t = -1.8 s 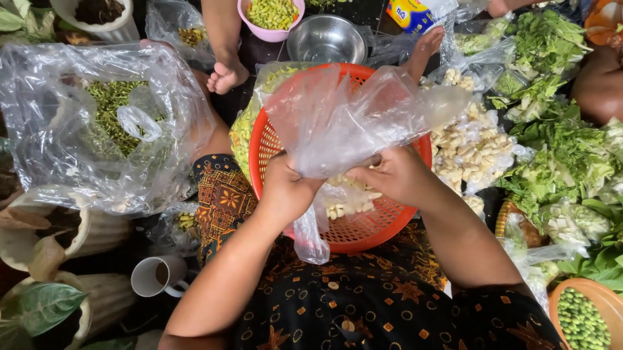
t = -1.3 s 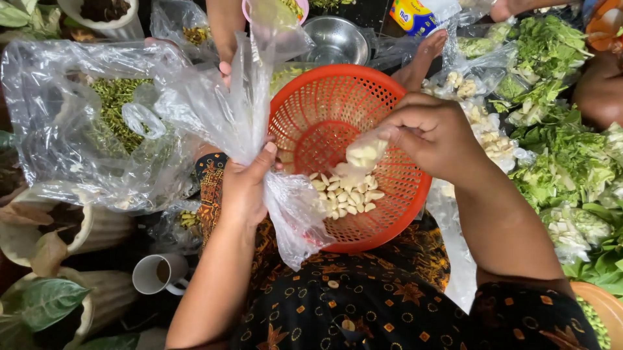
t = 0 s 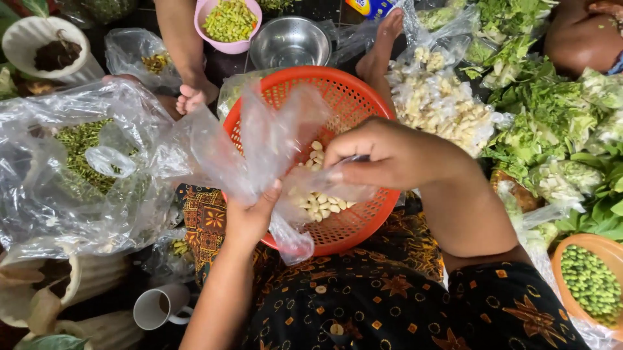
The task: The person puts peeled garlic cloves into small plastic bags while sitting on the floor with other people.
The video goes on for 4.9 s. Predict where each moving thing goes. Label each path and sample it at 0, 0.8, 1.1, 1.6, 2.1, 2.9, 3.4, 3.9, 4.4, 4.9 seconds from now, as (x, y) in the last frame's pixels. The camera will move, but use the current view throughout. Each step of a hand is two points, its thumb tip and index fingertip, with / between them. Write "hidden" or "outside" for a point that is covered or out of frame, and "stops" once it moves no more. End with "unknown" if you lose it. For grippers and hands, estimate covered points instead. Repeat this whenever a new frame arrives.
bunch of empty clear plastic bags: (255, 165) (250, 167) (262, 175) (329, 180) (279, 194) (256, 187) (294, 188) (287, 206) (234, 186) (217, 174)
small plastic garlic bag: hidden (411, 157) (412, 154) (327, 228) (293, 185) (323, 188) (343, 175) (368, 126) (323, 137) (311, 160)
left hand: (275, 184)/(270, 174) (284, 185)/(289, 178) (289, 192)/(284, 180) (308, 210)/(307, 204) (280, 186)/(293, 178) (283, 185)/(275, 172) (297, 201)/(303, 186) (283, 201)/(287, 201) (260, 201)/(242, 181) (262, 191)/(244, 179)
right hand: (334, 168)/(333, 184) (402, 166)/(399, 157) (424, 145)/(424, 138) (359, 175)/(364, 153) (308, 210)/(302, 191) (338, 181)/(340, 178) (361, 169)/(363, 169) (385, 128)/(387, 125) (352, 102)/(340, 104) (335, 119)/(321, 130)

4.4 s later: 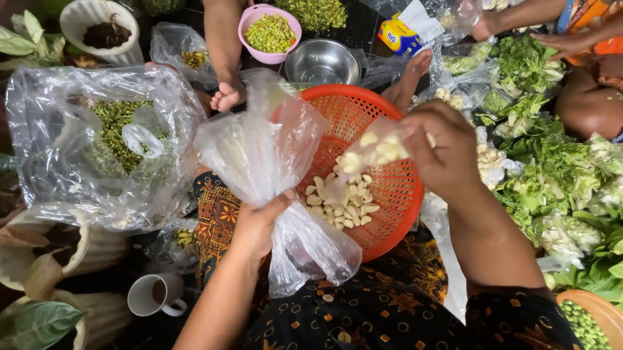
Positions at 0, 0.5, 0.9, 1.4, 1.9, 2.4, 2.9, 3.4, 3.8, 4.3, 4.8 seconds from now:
bunch of empty clear plastic bags: (273, 180) (260, 165) (253, 164) (344, 171) (307, 166) (304, 170) (332, 178) (296, 189) (307, 198) (301, 193) (298, 179)
small plastic garlic bag: (375, 151) (364, 169) (363, 173) hidden hidden hidden hidden hidden hidden hidden hidden
small plastic garlic bag: hidden hidden hidden hidden hidden (452, 152) (356, 219) (301, 227) (329, 180) (348, 164) (342, 169)
left hand: (295, 199)/(279, 177) (298, 190)/(283, 175) (287, 188)/(277, 167) (355, 213)/(357, 183) (319, 185)/(317, 187) (326, 187)/(319, 179) (352, 221)/(343, 197) (291, 215)/(298, 218) (320, 197)/(319, 192) (320, 200)/(313, 191) (336, 210)/(323, 182)
right hand: (409, 124)/(399, 124) (395, 136)/(380, 143) (408, 139)/(393, 137) (453, 84)/(448, 67) (420, 165)/(424, 163) (455, 150)/(460, 145) (370, 189)/(368, 185) (374, 172)/(386, 164) (325, 206)/(332, 186) (361, 154)/(357, 155) (349, 158)/(345, 161)

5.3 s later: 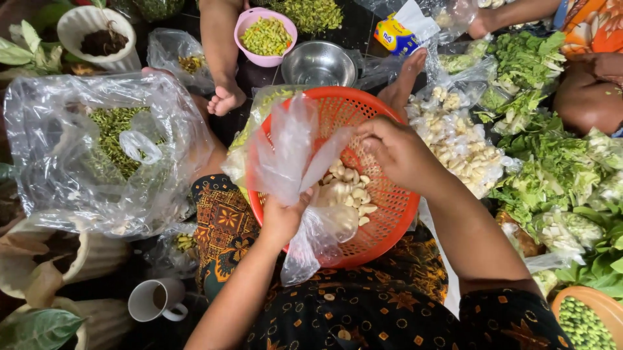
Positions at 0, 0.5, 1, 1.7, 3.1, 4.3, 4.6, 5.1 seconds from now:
bunch of empty clear plastic bags: (292, 185) (263, 181) (254, 162) (295, 182) (253, 154) (276, 172) (286, 170) (281, 171)
small plastic garlic bag: (329, 157) (322, 192) (316, 193) (341, 189) (366, 151) hidden hidden hidden
left hand: (314, 192)/(304, 177) (300, 198)/(286, 184) (295, 190)/(270, 172) (321, 203)/(317, 192) (303, 174)/(277, 155) (300, 187)/(302, 181) (324, 195)/(308, 169) (330, 188)/(329, 154)
right hand: (367, 141)/(359, 134) (346, 183)/(344, 180) (337, 187)/(340, 180) (348, 184)/(345, 173) (374, 130)/(374, 135) (446, 106)/(446, 94) (466, 140)/(484, 123) (509, 98)/(508, 98)

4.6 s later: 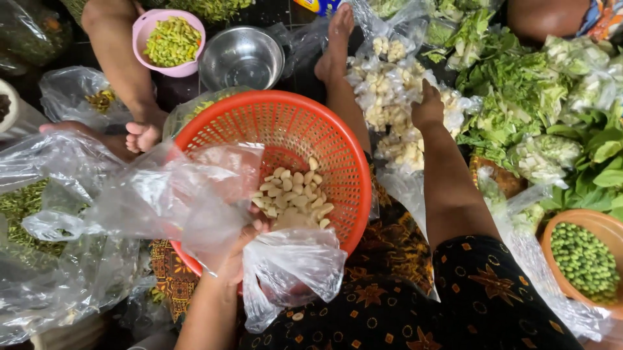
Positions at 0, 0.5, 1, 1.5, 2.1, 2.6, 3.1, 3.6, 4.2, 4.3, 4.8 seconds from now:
bunch of empty clear plastic bags: (219, 214) (215, 217) (261, 231) (225, 239) (251, 234) (254, 230) (238, 238) (246, 229) (239, 212) (236, 212) (201, 224)
small plastic garlic bag: hidden (415, 84) (286, 273) (260, 228) (281, 214) (299, 206) (321, 189) (321, 178) (299, 160) (309, 160) (288, 168)
left hand: (268, 226)/(244, 203) (273, 216)/(261, 180) (270, 239)/(262, 224) (229, 225)/(240, 223) (254, 220)/(257, 220) (259, 221)/(267, 226) (247, 225)/(251, 223) (267, 217)/(266, 216) (265, 212)/(263, 198) (255, 221)/(245, 207) (230, 232)/(214, 200)
right hand: (412, 103)/(425, 81) (426, 62)/(425, 64) (365, 152)/(359, 151) (293, 249)/(287, 217) (329, 180)/(325, 178) (310, 206)/(297, 205) (337, 183)/(340, 184) (328, 167)/(331, 166) (302, 143)/(310, 136) (307, 137)/(316, 129) (290, 138)/(305, 140)

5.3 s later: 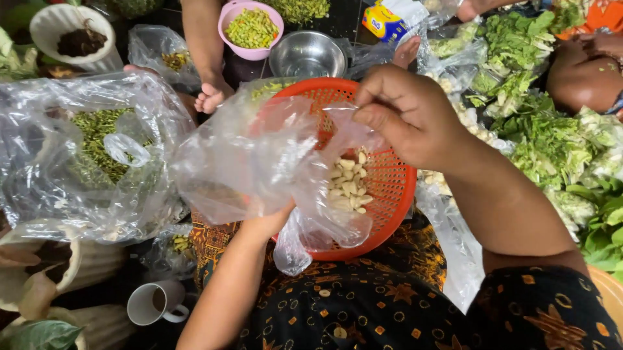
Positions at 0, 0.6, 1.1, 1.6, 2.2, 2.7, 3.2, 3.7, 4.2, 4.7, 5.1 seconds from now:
bunch of empty clear plastic bags: (268, 170) (315, 146) (344, 135) (381, 196) (242, 149) (304, 210) (307, 191) (178, 212) (147, 216) (129, 235) (136, 226)
small plastic garlic bag: hidden (420, 159) (423, 143) (360, 201) (371, 192) (336, 189) (329, 195) (349, 144) (346, 125) (346, 134) (358, 145)
left hand: (280, 177)/(271, 158) (274, 164)/(286, 172) (308, 184)/(286, 149) (299, 185)/(293, 159) (255, 171)/(241, 155) (262, 214)/(262, 209) (286, 196)/(270, 182) (263, 194)/(247, 180) (262, 195)/(244, 182) (257, 199)/(245, 174) (254, 199)/(244, 180)
right hand: (359, 115)/(364, 112) (421, 160)/(418, 150) (437, 135)/(439, 141) (348, 180)/(349, 170) (367, 191)/(364, 183) (346, 192)/(345, 164) (334, 185)/(345, 188) (363, 128)/(366, 122) (374, 85)/(372, 94) (361, 117)/(358, 115) (375, 102)/(375, 98)

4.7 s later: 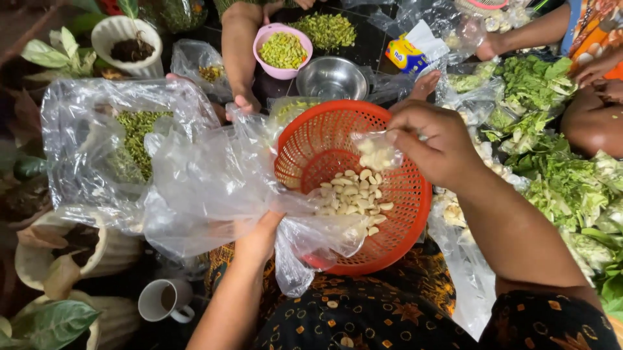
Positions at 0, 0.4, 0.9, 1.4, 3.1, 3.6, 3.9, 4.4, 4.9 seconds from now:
bunch of empty clear plastic bags: (238, 194) (232, 193) (408, 169) (478, 212) outside (618, 332) stops
small plastic garlic bag: (378, 152) (389, 163) (320, 131) hidden hidden hidden hidden hidden hidden
small plastic garlic bag: hidden hidden hidden (496, 220) (496, 220) (496, 220) (496, 220) (496, 220) (464, 196)
left hand: (284, 205)/(276, 180) (281, 204)/(273, 186) (352, 212)/(346, 177) (435, 282)/(441, 240) unknown
right hand: (393, 138)/(391, 136) (409, 125)/(409, 122) (346, 139)/(344, 122) (438, 260)/(452, 224) (469, 305)/(464, 287) (413, 98)/(440, 83) (412, 108)/(431, 95) (426, 88)/(443, 84) (455, 203)/(456, 198)

